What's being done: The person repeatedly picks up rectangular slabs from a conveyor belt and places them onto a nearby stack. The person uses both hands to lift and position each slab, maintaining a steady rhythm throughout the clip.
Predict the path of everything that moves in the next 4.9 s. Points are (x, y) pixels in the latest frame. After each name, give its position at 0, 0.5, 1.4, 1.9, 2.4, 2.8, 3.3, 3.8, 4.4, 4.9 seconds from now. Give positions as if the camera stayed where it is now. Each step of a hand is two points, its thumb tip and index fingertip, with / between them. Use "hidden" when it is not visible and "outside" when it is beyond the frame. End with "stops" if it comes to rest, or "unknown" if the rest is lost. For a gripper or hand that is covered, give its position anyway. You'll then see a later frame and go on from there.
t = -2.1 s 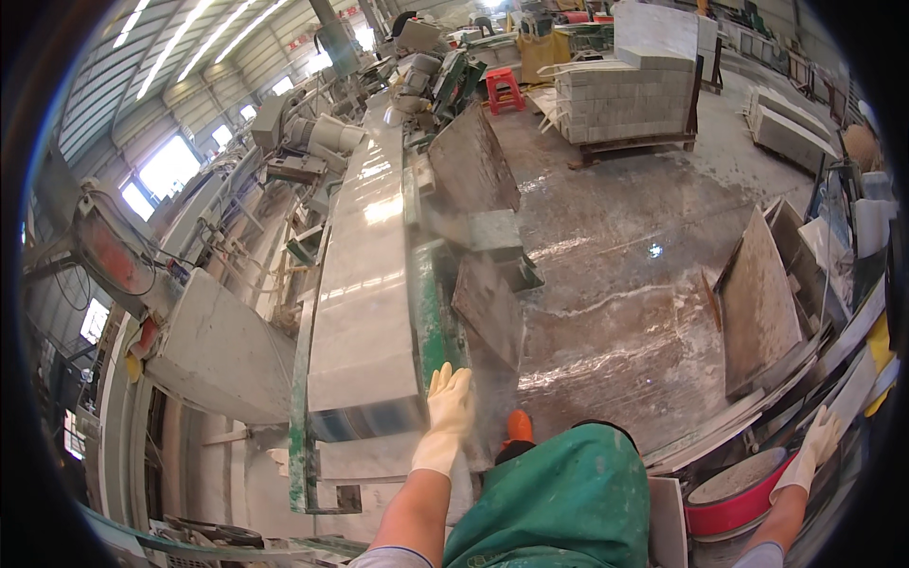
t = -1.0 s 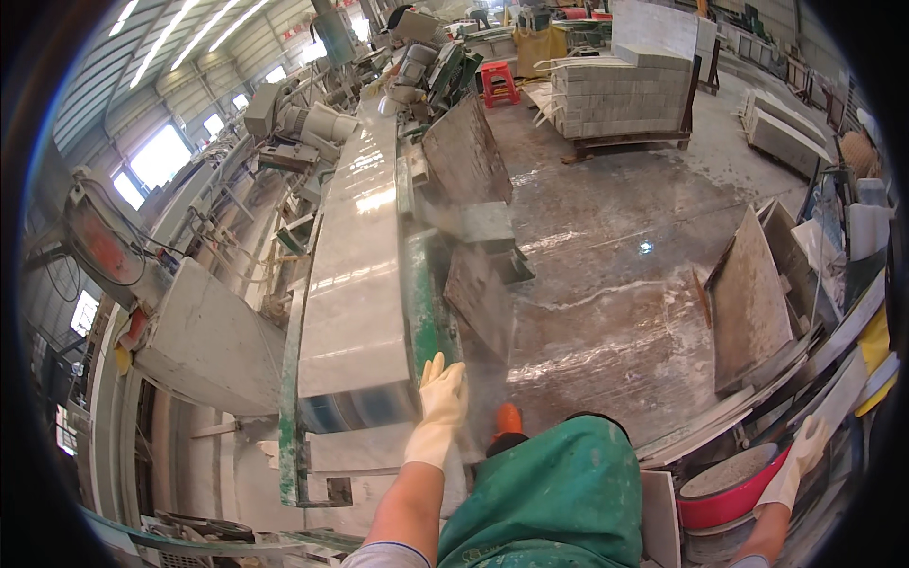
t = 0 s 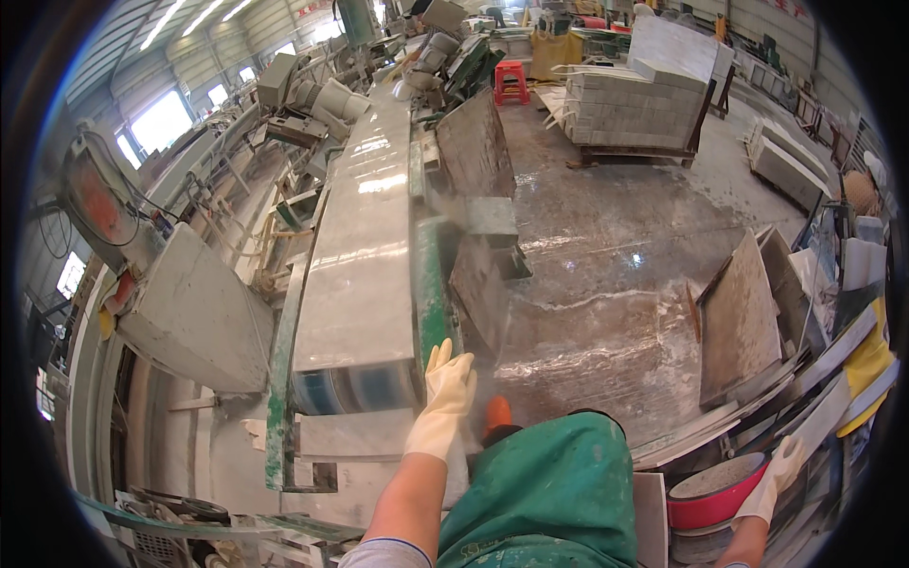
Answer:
rectangular grey stone slab: (818, 423) (818, 423) (818, 423) (817, 424) (817, 418) (582, 303) (355, 373) (359, 370) (356, 369) (357, 363)
left hand: (470, 372)/(473, 357) (473, 371)/(475, 357) (476, 369)/(478, 357) (479, 368)/(481, 356) (485, 367)/(482, 354) (500, 364)/(505, 340) (349, 388)/(343, 383) (350, 379)/(347, 376) (349, 378)/(346, 374) (351, 372)/(359, 376)
right hand: (788, 440)/(802, 439) (784, 442)/(800, 440) (779, 446)/(794, 444) (768, 453)/(795, 448) (820, 407)/(810, 410) (617, 395)/(613, 334) (484, 369)/(457, 335) (675, 380)/(678, 352) (670, 396)/(671, 372) (709, 408)/(713, 386)

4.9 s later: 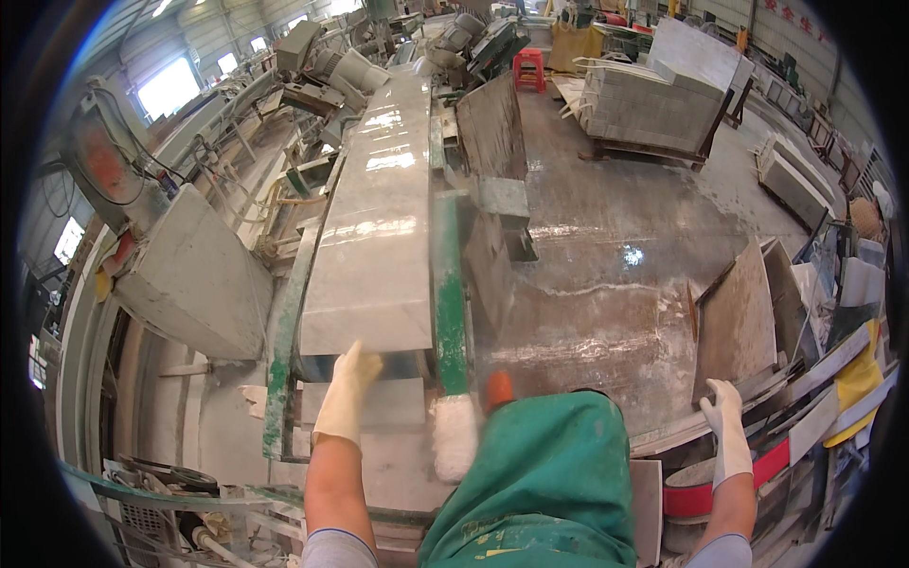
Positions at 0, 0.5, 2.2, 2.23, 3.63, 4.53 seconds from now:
rectangular grey stone slab: (365, 331) (364, 308) stops
left hand: (357, 341)/(365, 345) (399, 362)/(391, 345) (477, 343)/(475, 317) (477, 342)/(476, 317) (483, 342)/(482, 322) (482, 341)/(482, 326)
right hand: (706, 402)/(711, 381) (784, 411)/(796, 405) (784, 438)/(794, 435) (784, 438)/(794, 435) (773, 442)/(787, 437) (774, 445)/(789, 443)

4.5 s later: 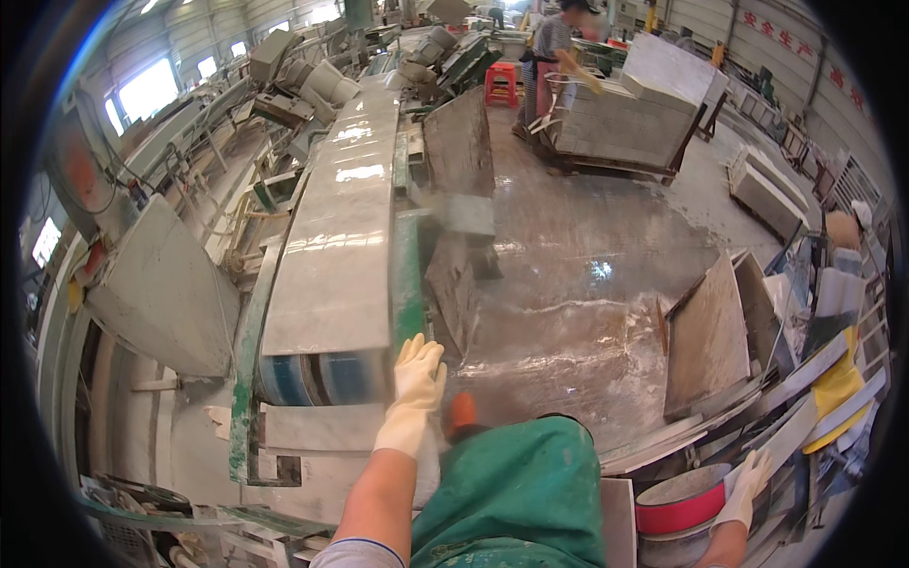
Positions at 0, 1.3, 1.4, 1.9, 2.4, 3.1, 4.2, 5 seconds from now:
rectangular grey stone slab: (785, 437) (792, 434) (789, 437) (451, 346) (325, 363) (327, 353) stops
left hand: (443, 365)/(442, 350) (454, 360)/(452, 347) (456, 360)/(453, 345) (457, 361)/(459, 346) (322, 373)/(313, 367) (324, 363)/(317, 358) (328, 385)/(323, 378) (321, 372)/(330, 322)
right hand: (751, 455)/(767, 451) (755, 458)/(771, 451) (754, 453)/(776, 438) (515, 400)/(492, 338) (536, 364)/(530, 325) (658, 406)/(666, 384) (675, 425)/(679, 407) (762, 437)/(773, 432)

